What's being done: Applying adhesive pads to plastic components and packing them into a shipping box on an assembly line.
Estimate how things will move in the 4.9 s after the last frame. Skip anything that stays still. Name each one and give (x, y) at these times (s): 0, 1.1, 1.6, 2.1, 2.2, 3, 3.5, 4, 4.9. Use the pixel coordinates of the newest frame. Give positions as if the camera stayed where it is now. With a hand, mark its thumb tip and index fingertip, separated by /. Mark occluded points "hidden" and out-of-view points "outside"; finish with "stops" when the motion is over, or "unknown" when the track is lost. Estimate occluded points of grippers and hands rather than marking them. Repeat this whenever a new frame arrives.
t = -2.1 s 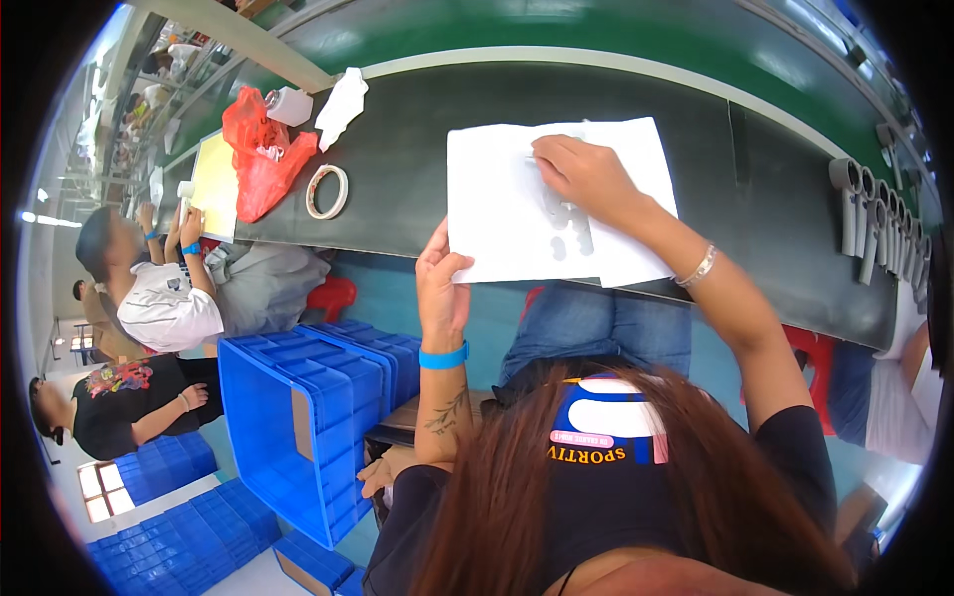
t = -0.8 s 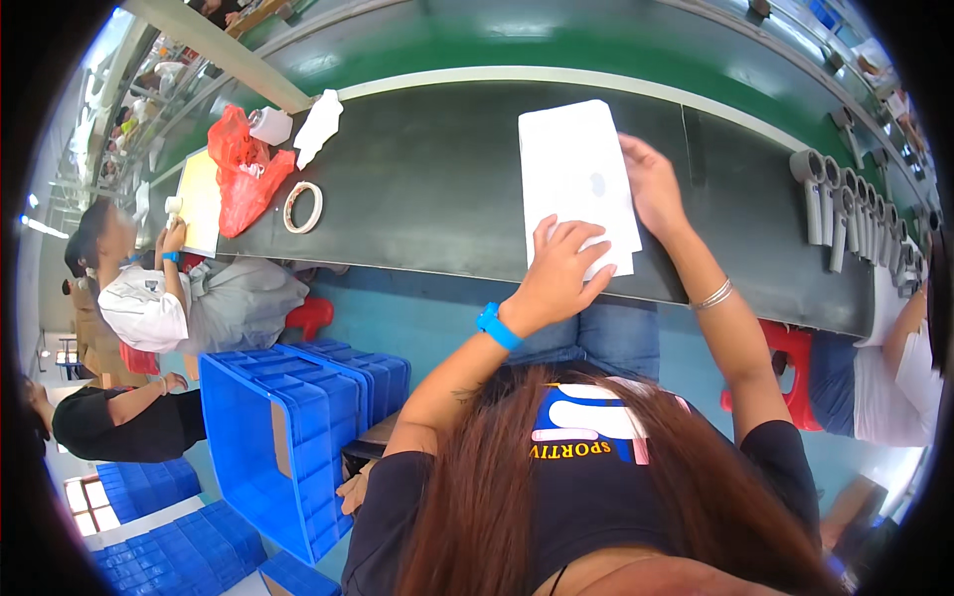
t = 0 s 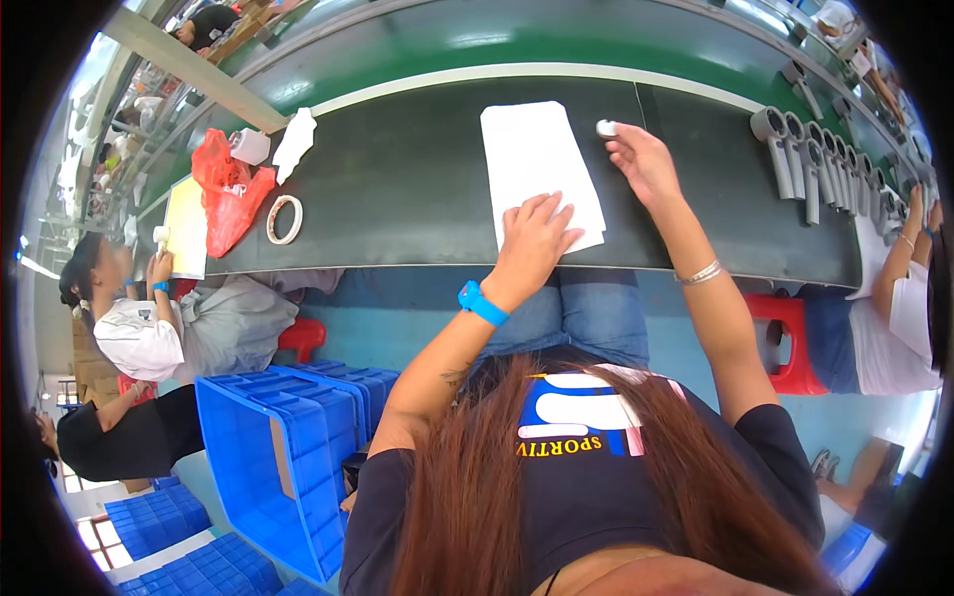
folded white backing sheets with gray pads: (540, 171) (527, 177) (542, 175) (532, 190) (516, 196) (525, 201) (537, 196) (539, 191) (575, 79)
small round gray pad: hidden hidden (601, 194) (594, 185) (606, 169) hidden hidden hidden hidden
left hand: (576, 236)/(567, 208) (494, 230)/(501, 225) (567, 250)/(554, 193) (498, 228)/(481, 196) (470, 237)/(472, 215) (506, 244)/(494, 205) (559, 274)/(534, 213) (518, 209)/(471, 154) (559, 94)/(563, 69)
right hand: (619, 127)/(609, 128) (559, 176)/(549, 171) (621, 183)/(612, 167) (606, 185)/(604, 178) (614, 167)/(612, 165) (517, 188)/(505, 170) (606, 134)/(591, 99) (571, 211)/(591, 181) (604, 72)/(602, 56)

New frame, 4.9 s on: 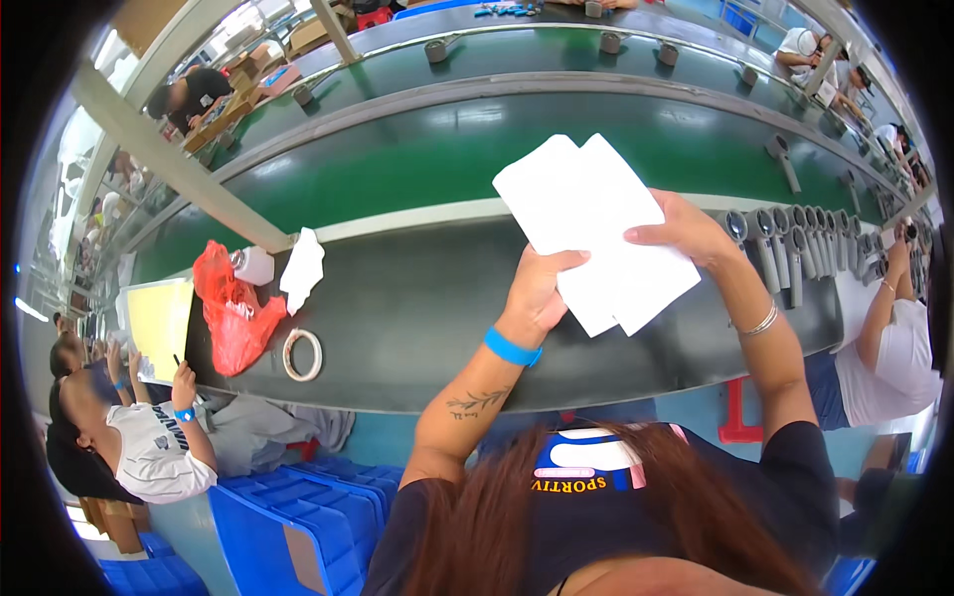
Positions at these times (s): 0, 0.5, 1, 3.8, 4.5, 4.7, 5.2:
folded white backing sheets with gray pads: (596, 231) (512, 134) (357, 143) hidden hidden hidden hidden
left hand: (585, 254)/(582, 216) (455, 130)/(468, 120) (296, 171)/(318, 153) unknown
right hand: (627, 227)/(618, 197) (619, 76)/(579, 99) (451, 122)/(459, 111) unknown

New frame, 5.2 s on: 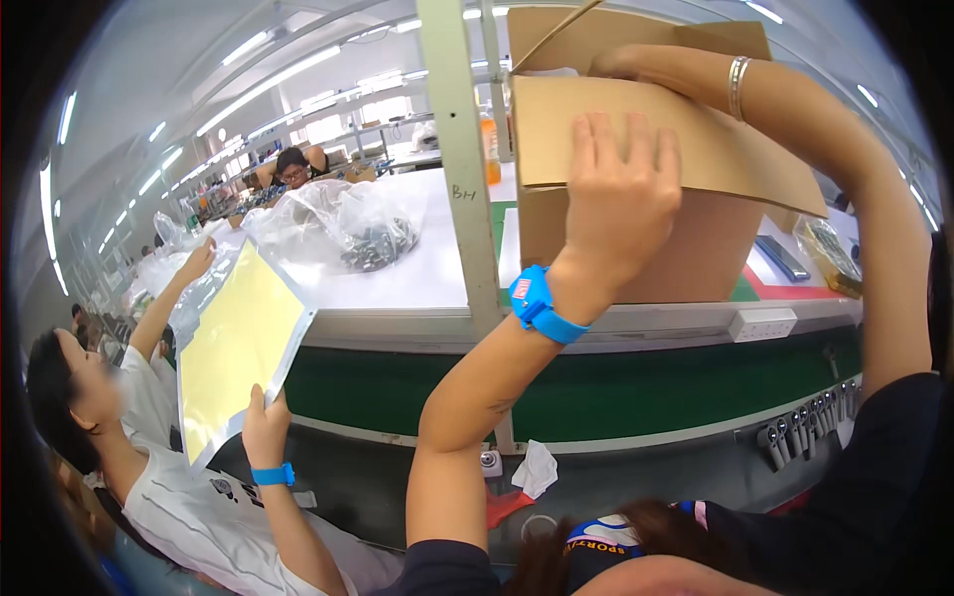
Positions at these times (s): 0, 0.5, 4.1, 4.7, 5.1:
large cardboard box: (641, 179) (636, 195) (769, 215) stops
left hand: (649, 173)/(653, 133) (637, 179)/(645, 141) (790, 362)/(792, 341) (813, 256)/(803, 256) (818, 240)/(812, 243)
right hand: (630, 78)/(627, 67) (641, 201)/(648, 183) (907, 274)/(901, 262) (844, 271)/(846, 291) (848, 257)/(844, 267)

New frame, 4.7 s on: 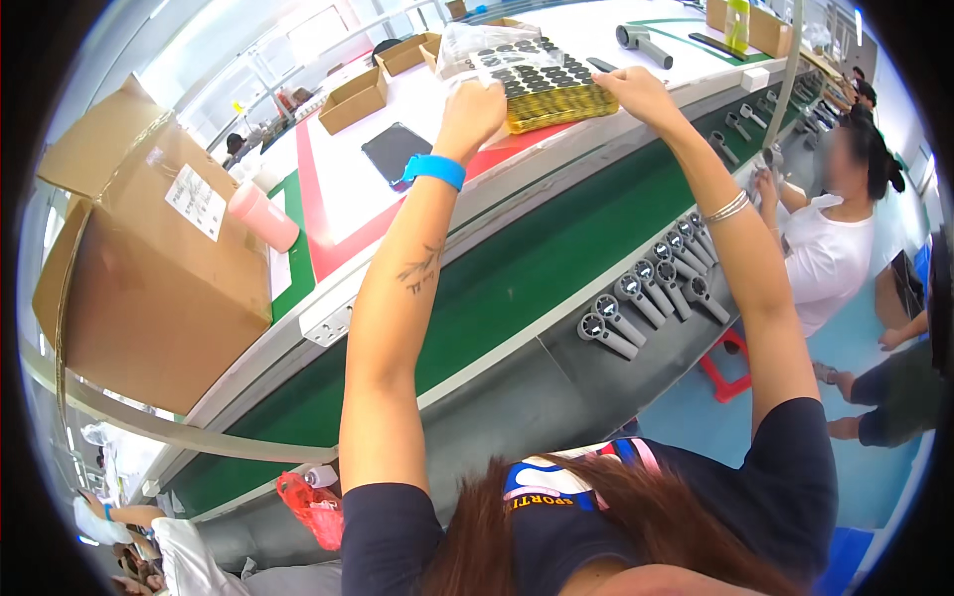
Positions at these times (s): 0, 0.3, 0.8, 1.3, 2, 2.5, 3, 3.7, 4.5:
stack of yellow sheets with black pads: (544, 74) (537, 60) (559, 72) (620, 154) (605, 353) (588, 381) (546, 368) (522, 396) (522, 396)
left hand: (498, 92)/(488, 98) (493, 63)/(490, 73) (518, 102)/(515, 92) (580, 217)/(582, 154) (551, 364)/(564, 347) (531, 349)/(525, 315) (529, 381)/(515, 356) (490, 402)/(465, 387) outside
right hand: (591, 75)/(618, 101) (582, 52)/(592, 68) (622, 89)/(621, 73) (679, 219)/(714, 166) (617, 378)/(648, 307) (604, 392)/(606, 374) (560, 378)/(563, 354) (564, 384)/(568, 356) (154, 202)/(160, 190)

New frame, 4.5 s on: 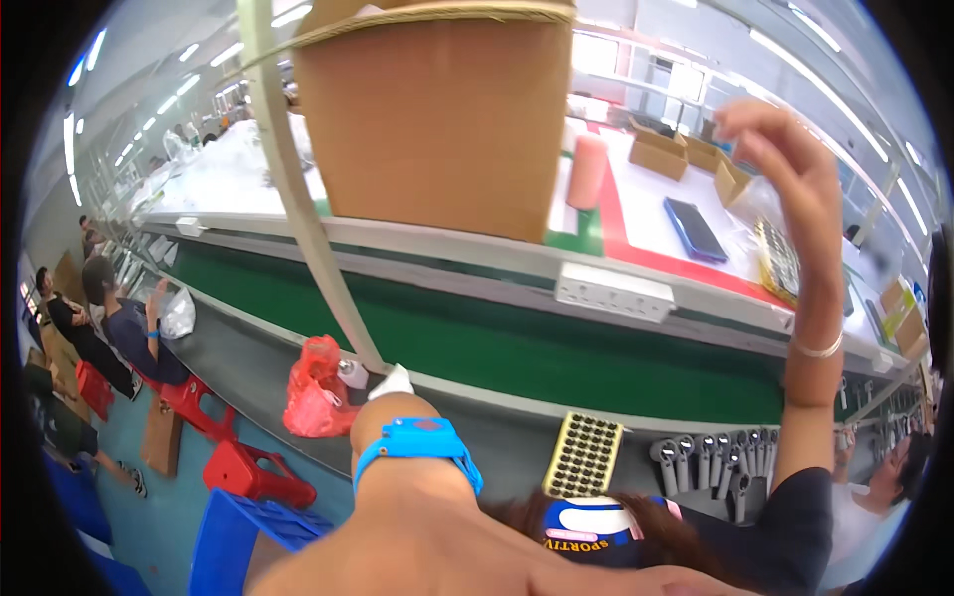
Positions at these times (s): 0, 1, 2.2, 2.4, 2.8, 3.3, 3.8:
folded white backing sheets with gray pads: hidden (265, 31) (265, 31) (265, 31) (265, 31) (271, 52) (298, 39)
large cardboard box: (435, 119) (478, 100) (457, 97) (444, 101) (439, 117) (419, 115) (424, 95)
left hand: (354, 532)/(268, 465) (427, 54)/(410, 13) (386, 125)/(354, 56) (367, 137)/(346, 75) (357, 156)/(340, 95) (357, 161)/(332, 94) (379, 126)/(352, 60)
right hand: (751, 144)/(731, 130) outside (523, 57)/(544, 43) (527, 53)/(540, 36) (544, 60)/(555, 43) (378, 25)/(412, 31) (354, 1)/(372, 10)

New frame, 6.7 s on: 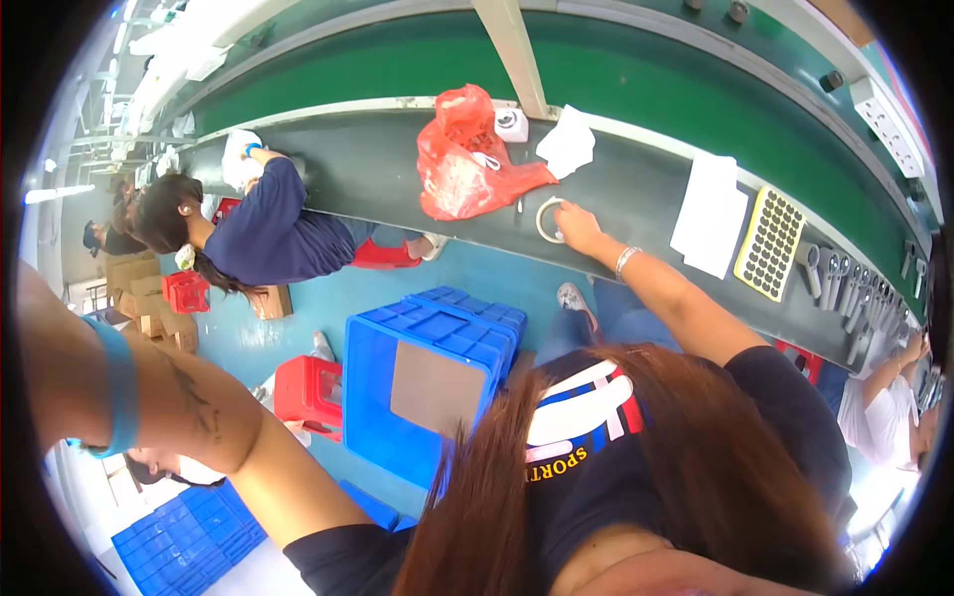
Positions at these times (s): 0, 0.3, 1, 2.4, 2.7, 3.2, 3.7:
small metal blade tool: (520, 207) (559, 161) hidden hidden hidden hidden hidden
right hand: (562, 227)/(561, 219) (558, 217)/(551, 203) unknown

